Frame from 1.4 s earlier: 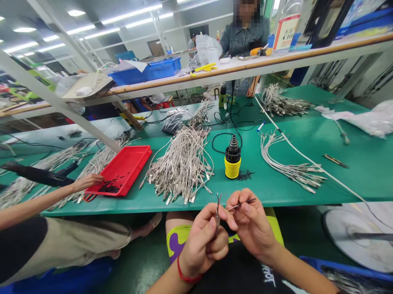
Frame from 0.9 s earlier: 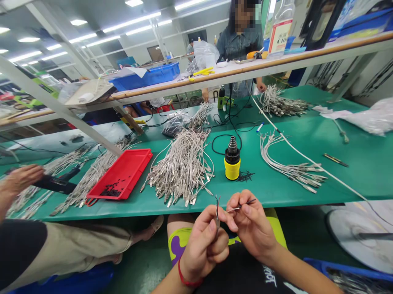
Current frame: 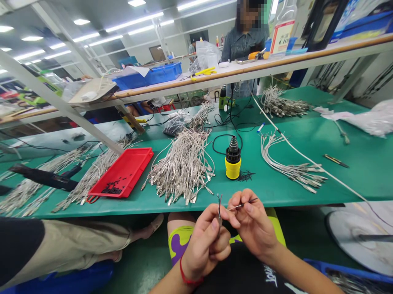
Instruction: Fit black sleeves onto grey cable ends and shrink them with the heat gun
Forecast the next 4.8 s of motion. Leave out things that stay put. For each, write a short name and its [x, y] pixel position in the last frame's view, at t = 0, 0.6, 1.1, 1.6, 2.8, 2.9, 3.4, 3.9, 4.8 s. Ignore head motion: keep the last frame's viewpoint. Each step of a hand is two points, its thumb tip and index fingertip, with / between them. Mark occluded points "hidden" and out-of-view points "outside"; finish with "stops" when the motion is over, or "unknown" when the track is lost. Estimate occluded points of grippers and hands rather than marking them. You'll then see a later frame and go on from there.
grey cable with exposed wire ends: [219, 219] [221, 216] [222, 216] [224, 216] [224, 224] [225, 224] [226, 221] [225, 219] [225, 213]
thin wire component with black sleeve: [238, 206] [240, 203] [241, 203] [243, 202] [225, 216] [224, 216] [224, 212] [224, 210] [216, 199]
left hand: [216, 221]/[224, 220] [217, 219]/[225, 220] [217, 219]/[225, 220] [219, 219]/[227, 220] [221, 223]/[223, 219] [221, 222]/[222, 218] [222, 222]/[223, 218] [221, 221]/[223, 215] [226, 210]/[221, 205]
right hand: [244, 205]/[245, 204] [245, 203]/[246, 203] [245, 202]/[246, 202] [246, 201]/[248, 202] [233, 216]/[233, 213] [231, 218]/[231, 215] [230, 217]/[230, 215] [238, 209]/[226, 192] [232, 208]/[226, 203]

